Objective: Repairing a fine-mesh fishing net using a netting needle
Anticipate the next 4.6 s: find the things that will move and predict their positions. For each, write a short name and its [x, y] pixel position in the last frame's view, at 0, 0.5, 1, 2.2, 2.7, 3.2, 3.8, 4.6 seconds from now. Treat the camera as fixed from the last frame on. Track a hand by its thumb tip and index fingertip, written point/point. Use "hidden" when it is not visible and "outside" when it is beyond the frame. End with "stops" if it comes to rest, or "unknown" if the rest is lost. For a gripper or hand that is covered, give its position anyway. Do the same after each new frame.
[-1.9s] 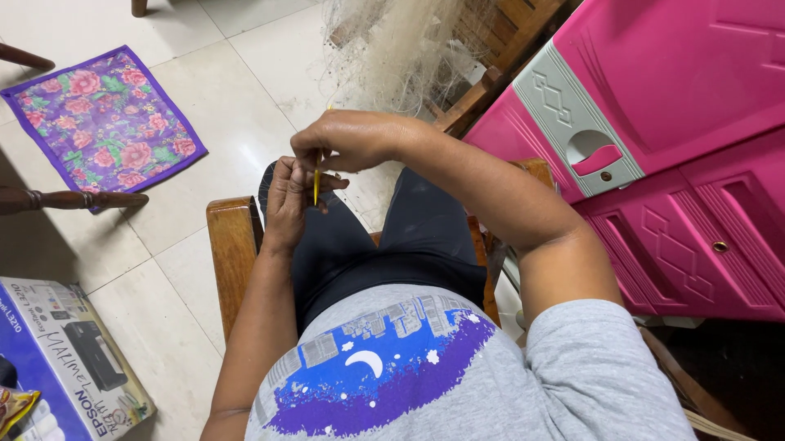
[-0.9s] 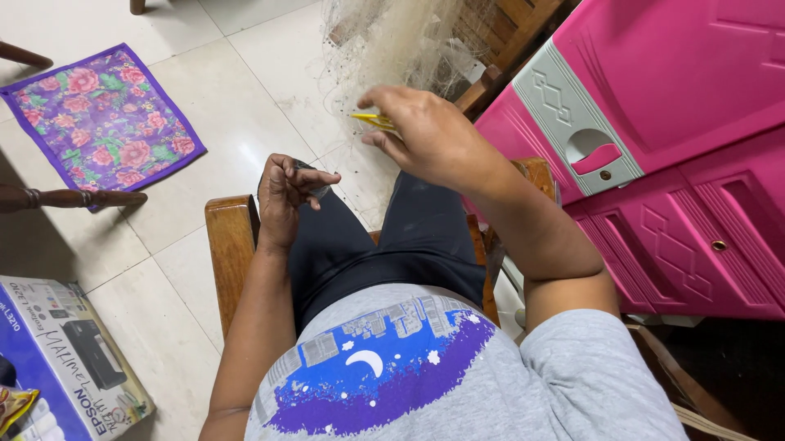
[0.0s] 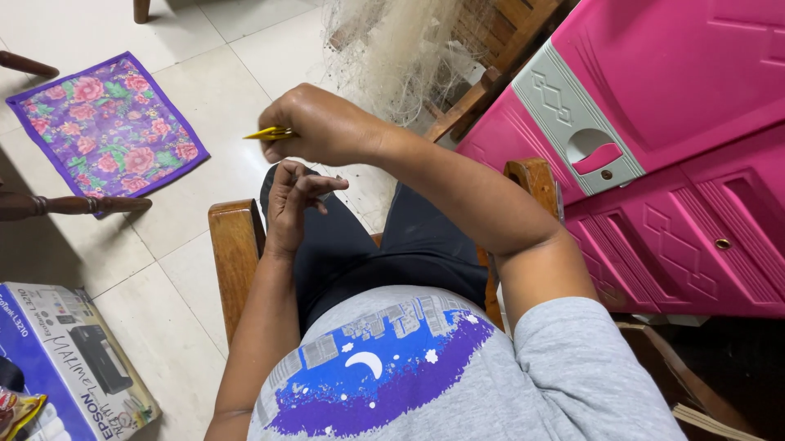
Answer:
yellow netting needle: [277, 134] [305, 147] [327, 151] [372, 212] [356, 170] [305, 142] [316, 138] [404, 123]
left hand: [302, 176]/[304, 177] [289, 170]/[298, 174] [291, 171]/[298, 174] [286, 169]/[291, 174] [282, 169]/[293, 174] [279, 170]/[292, 172] [309, 196]/[315, 166] [301, 191]/[284, 150]
right hand: [273, 159]/[269, 153] [305, 161]/[297, 148] [320, 169]/[326, 159] [363, 221]/[355, 224] [346, 174]/[334, 162] [292, 155]/[288, 150] [303, 145]/[303, 140] [384, 136]/[393, 125]

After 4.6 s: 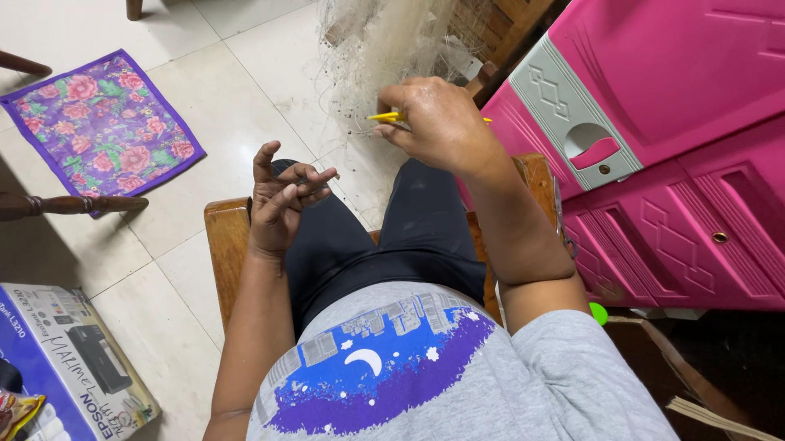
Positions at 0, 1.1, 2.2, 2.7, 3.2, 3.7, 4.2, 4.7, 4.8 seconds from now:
yellow netting needle: [399, 118] [314, 59] [396, 150] [351, 172] [326, 175] [369, 200] [372, 239] [392, 259] [388, 249]
fine-mesh fishing net: [380, 55] [406, 42] [386, 62] stops
left hand: [296, 187]/[278, 146] [311, 203]/[301, 156] [307, 165]/[278, 180] [298, 164]/[279, 181] [308, 171]/[287, 183] [310, 165]/[288, 182] [295, 161]/[282, 176] [319, 168]/[286, 175] [319, 168]/[287, 175]
right hand: [379, 131]/[388, 119] [259, 69]/[267, 82] [368, 154]/[347, 133] [336, 169]/[337, 162] [322, 173]/[323, 160] [361, 199]/[360, 195] [362, 247]/[345, 230] [363, 261]/[346, 256] [363, 255]/[348, 242]

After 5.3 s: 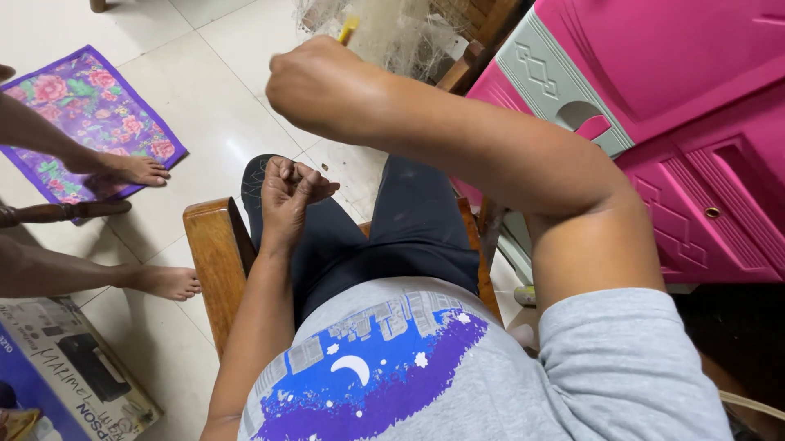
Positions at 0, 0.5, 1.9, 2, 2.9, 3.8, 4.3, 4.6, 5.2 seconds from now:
yellow netting needle: [346, 34] [315, 38] [125, 344] [134, 356] [312, 177] [341, 184] [308, 229] [286, 255] [264, 251]
fine-mesh fishing net: [386, 34] [375, 42] [368, 51] [366, 50] [366, 49] [365, 52] [368, 49] [369, 49] [375, 53]
left hand: [314, 171]/[288, 177] [315, 172]/[288, 177] [287, 163]/[275, 173] [280, 162]/[274, 173] [255, 161]/[269, 168] [274, 163]/[285, 174] [286, 167]/[287, 176] [293, 175]/[281, 176] [303, 179]/[282, 177]
right hand: [307, 93]/[309, 108] [306, 119]/[300, 118] [124, 352]/[64, 378] [124, 378]/[77, 410] [318, 179]/[311, 170] [333, 184]/[326, 180] [302, 247]/[280, 209] [278, 266]/[255, 215] [253, 262]/[230, 192]

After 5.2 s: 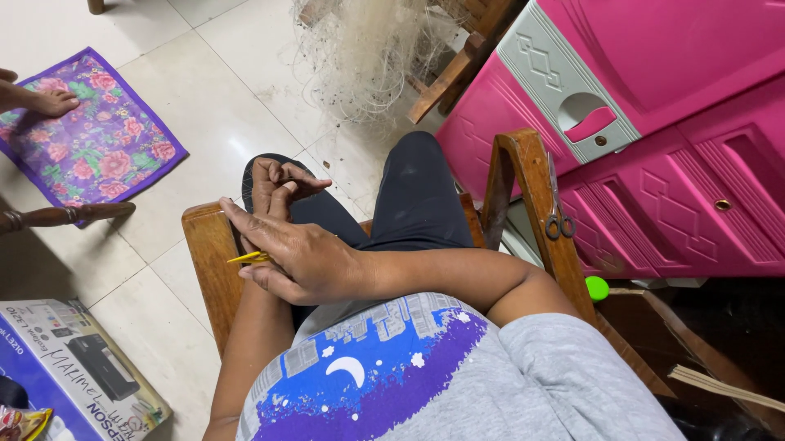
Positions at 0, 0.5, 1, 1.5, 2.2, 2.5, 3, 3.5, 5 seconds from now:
yellow netting needle: [255, 257] [262, 279] [267, 285] [272, 291] [360, 166] [360, 166] [339, 171] [370, 187] [333, 248]
left hand: [296, 182]/[275, 180] [303, 182]/[271, 150] [303, 180]/[297, 178] [316, 183]/[316, 167] [297, 169]/[315, 177] [295, 170]/[318, 176] [300, 171]/[318, 182] [298, 167]/[318, 178] [303, 170]/[271, 191]
right hand: [245, 268]/[218, 199] [241, 291]/[207, 231] [250, 297]/[214, 248] [260, 307]/[222, 258] [335, 162]/[320, 144] [323, 163]/[321, 143] [308, 173]/[305, 157] [365, 193]/[358, 187] [330, 242]/[297, 211]

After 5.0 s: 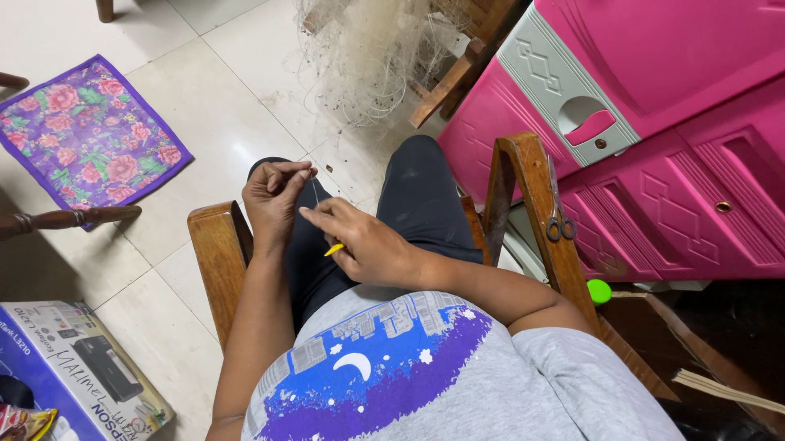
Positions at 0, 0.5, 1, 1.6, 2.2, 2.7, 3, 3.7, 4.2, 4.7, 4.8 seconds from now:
yellow netting needle: [336, 249] [328, 274] [391, 228] [322, 166] [333, 166] [309, 193] [347, 142] [344, 169] [328, 157] [323, 179] [328, 173]
left hand: [307, 172]/[275, 193] [308, 176]/[276, 191] [291, 166]/[268, 186] [287, 166]/[267, 191] [289, 166]/[270, 190] [302, 171]/[283, 195] [303, 169]/[281, 194] [315, 177]/[285, 196] [313, 172]/[280, 191] [284, 182]/[256, 178] [281, 172]/[256, 178]
right hand: [333, 243]/[301, 212] [334, 261]/[279, 243] [358, 217]/[336, 189] [330, 172]/[315, 158] [317, 166]/[322, 163] [307, 189]/[305, 183] [351, 155]/[345, 147] [348, 180]/[345, 178] [317, 167]/[308, 169] [327, 181]/[321, 179] [334, 179]/[328, 177]

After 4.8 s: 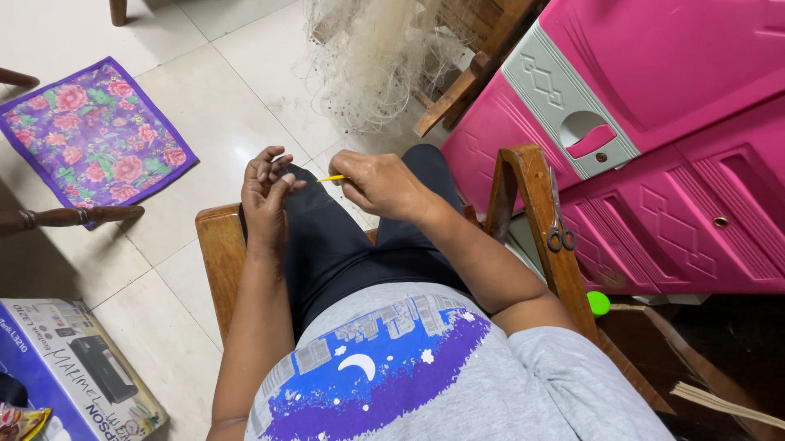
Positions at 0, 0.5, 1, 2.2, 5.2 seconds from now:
yellow netting needle: [337, 178] [357, 171] [361, 165] [296, 122] hidden
fine-mesh fishing net: [374, 64] [376, 66] [374, 64] [373, 52] [347, 91]
left hand: [290, 175]/[266, 180] [261, 167]/[272, 151] [289, 168]/[291, 167] [275, 168]/[277, 175] [241, 169]/[231, 183]
right hand: [343, 183]/[338, 181] [363, 178]/[360, 173] [365, 172]/[365, 167] [283, 131]/[292, 148] unknown

